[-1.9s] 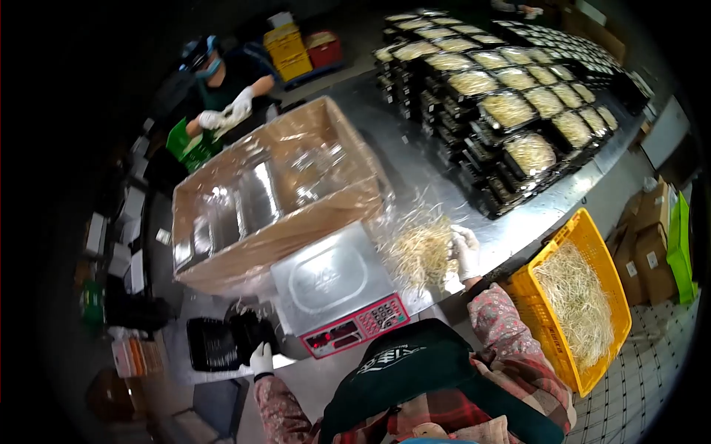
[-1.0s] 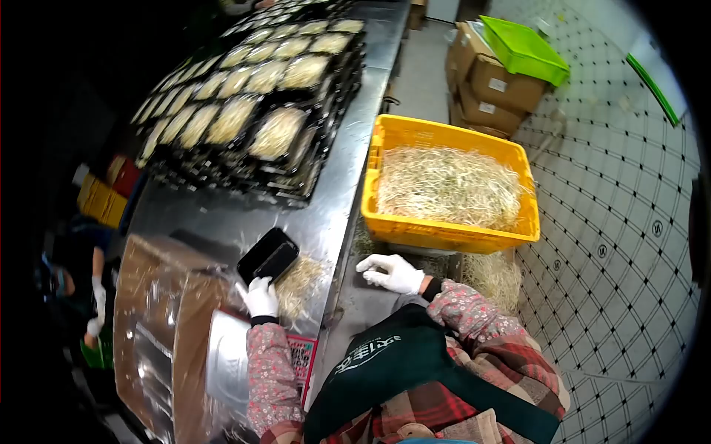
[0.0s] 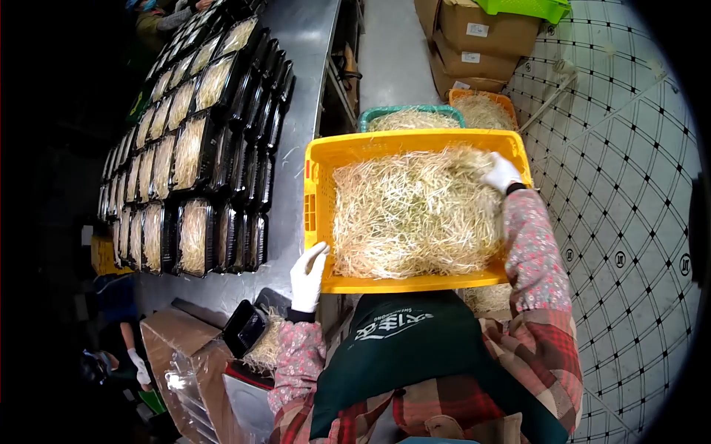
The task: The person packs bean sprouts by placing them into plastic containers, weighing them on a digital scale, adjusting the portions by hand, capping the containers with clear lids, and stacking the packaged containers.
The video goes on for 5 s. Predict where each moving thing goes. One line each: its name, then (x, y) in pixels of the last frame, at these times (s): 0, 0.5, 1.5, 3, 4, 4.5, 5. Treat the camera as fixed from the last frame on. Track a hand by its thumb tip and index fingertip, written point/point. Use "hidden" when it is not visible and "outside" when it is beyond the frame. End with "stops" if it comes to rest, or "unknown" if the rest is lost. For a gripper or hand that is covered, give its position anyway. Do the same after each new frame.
bunch of bean sprouts: hidden hidden hidden hidden (417, 181) (407, 205) (408, 203)
left hand: (323, 257)/(322, 245) (359, 205)/(368, 210) (360, 219)/(358, 208) (367, 168)/(357, 153) (363, 260)/(370, 236) (396, 225)/(390, 188) (391, 240)/(400, 213)
right hand: (482, 178)/(491, 154) (420, 192)/(440, 154) (445, 203)/(449, 186) (379, 163)/(388, 152) (434, 188)/(425, 158) (428, 221)/(420, 181) (421, 208)/(423, 188)

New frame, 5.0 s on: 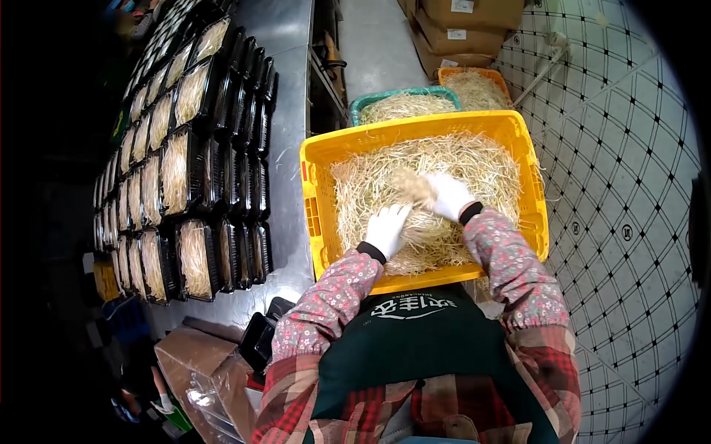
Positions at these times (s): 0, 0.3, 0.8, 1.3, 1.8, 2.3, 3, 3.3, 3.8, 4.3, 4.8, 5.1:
black plastic tray: (257, 340) (257, 340) (261, 337) (263, 332) (255, 361) (257, 436) (268, 425) stops
bunch of bean sprouts: (414, 195) (406, 207) (398, 196) (397, 210) (336, 258) outside (264, 432) (262, 434) (265, 439) (264, 424) (268, 419) (268, 419)
left hand: (401, 235)/(407, 207) (335, 258)/(329, 241) (230, 351)/(221, 356) (257, 355)/(256, 353) (243, 383)/(233, 385) outside/(249, 440) (270, 433)/(255, 432) (269, 436)/(256, 435) outside (268, 435)/(254, 434) (261, 439)/(246, 440) (268, 419)/(260, 415)
right hand: (428, 199)/(427, 178) (411, 228)/(414, 172) (415, 214)/(413, 154) (416, 229)/(410, 181) (370, 255)/(328, 214) (260, 439)/(244, 442) (265, 420)/(251, 416) (244, 417)/(244, 412) (255, 421)/(227, 418) (256, 417)/(255, 412) (252, 405)/(233, 397) (268, 439)/(247, 423)

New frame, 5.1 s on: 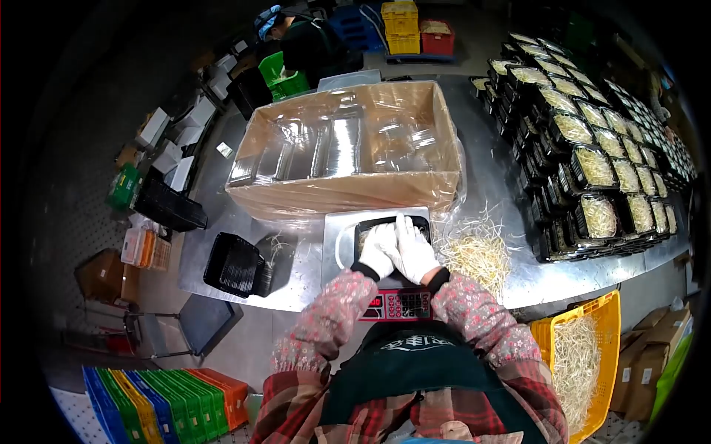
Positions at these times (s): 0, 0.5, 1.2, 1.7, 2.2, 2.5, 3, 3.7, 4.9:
black plastic tray: (391, 238) (391, 238) (391, 238) (391, 243) (390, 245) (395, 240) (543, 240) (610, 212) (610, 212)
clear plastic lid: hidden (395, 145) (372, 236) (391, 241) (390, 244) (395, 239) (544, 237) (611, 210) (611, 210)
bunch of bean sprouts: (400, 243) (400, 243) (400, 243) (391, 244) (390, 246) (395, 242) (543, 238) (611, 211) (611, 211)
left hand: (404, 244)/(402, 231) (384, 232)/(383, 216) (331, 231)/(330, 209) (358, 228)/(358, 224) (355, 259)/(350, 254) (362, 265)/(358, 262) (468, 245)/(467, 223) (274, 261)/(259, 261) (245, 264)/(238, 265)
right hand: (383, 246)/(402, 216) (397, 150)/(400, 144) (423, 225)/(400, 211) (416, 218)/(416, 215) (424, 251)/(432, 248) (425, 263)/(435, 261) (565, 247)/(570, 245) (578, 264)/(575, 262) (515, 284)/(515, 275)

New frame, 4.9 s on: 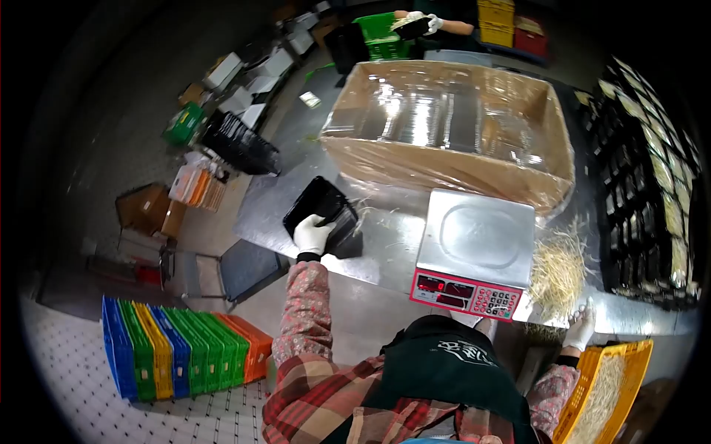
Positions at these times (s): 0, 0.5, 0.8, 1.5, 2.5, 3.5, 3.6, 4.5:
black plastic tray: (317, 209) (546, 215) (580, 260) stops
left hand: (331, 223)/(322, 222) (539, 254)/(548, 245) (574, 281)/(585, 276) (606, 382)/(609, 376) (611, 361)/(600, 355) (605, 366)/(605, 347) (607, 372)/(604, 364) (601, 359)/(599, 344)
right hand: (590, 307)/(590, 298) (575, 335)/(575, 333) (585, 421)/(588, 417) (575, 439)/(590, 443) (614, 387)/(620, 390) (603, 399)/(607, 404) (606, 383)/(610, 383) outside

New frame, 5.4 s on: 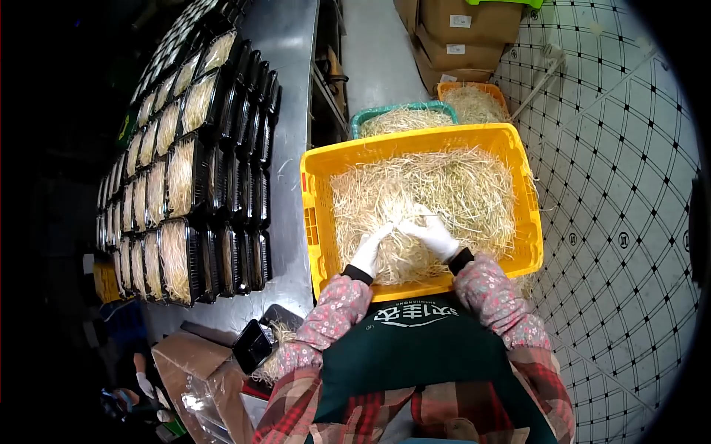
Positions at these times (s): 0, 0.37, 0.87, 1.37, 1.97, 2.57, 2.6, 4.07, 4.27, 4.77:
bunch of bean sprouts: hidden hidden hidden hidden hidden hidden hidden (396, 223) (438, 187) (423, 206)
left hand: (390, 225)/(394, 218) (374, 233)/(367, 225) (361, 230)/(356, 215) (387, 247)/(376, 238) (354, 191)/(339, 184) (366, 211)/(352, 202) (373, 228)/(360, 212) (383, 242)/(377, 225) (374, 247)/(376, 227) (409, 226)/(413, 172)
right hand: (403, 227)/(405, 204) (434, 213)/(436, 200) (413, 215)/(417, 201) (360, 226)/(359, 205) (355, 185)/(356, 175) (376, 205)/(375, 186) (382, 221)/(377, 199) (420, 221)/(405, 198) (449, 192)/(444, 170) (437, 233)/(437, 174)

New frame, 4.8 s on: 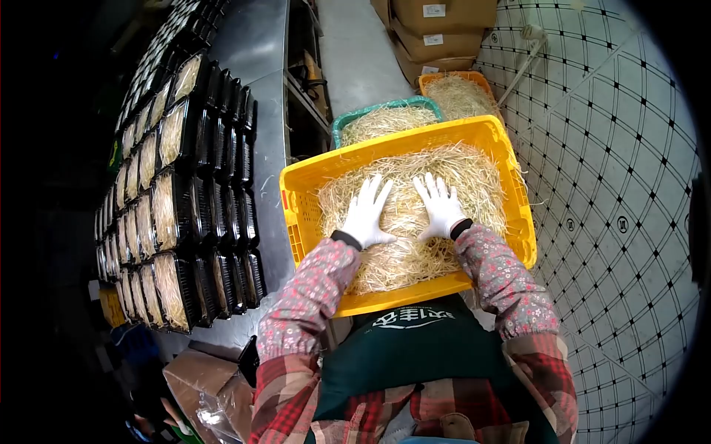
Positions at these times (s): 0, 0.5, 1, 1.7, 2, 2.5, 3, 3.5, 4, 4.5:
black plastic tray: (249, 361) (249, 361) (249, 361) (249, 361) (258, 355) (255, 361) (256, 439) (273, 441) outside outside
bunch of bean sprouts: (404, 213) (410, 219) (388, 232) (384, 216) (380, 228) (315, 287) outside outside (264, 443) outside
left hand: (392, 235)/(389, 180) (382, 230)/(390, 210) (364, 233)/(357, 225) (248, 339)/(234, 338) (242, 377)/(246, 390) (243, 383)/(240, 383) (260, 442)/(247, 443) (275, 442)/(261, 443) outside outside
right hand: (422, 238)/(417, 178) (455, 181)/(454, 172) (382, 211)/(394, 177) (404, 228)/(394, 175) (404, 236)/(389, 194) (341, 289)/(311, 242) (259, 439)/(244, 437) outside (258, 429)/(254, 425) (263, 372)/(252, 365)

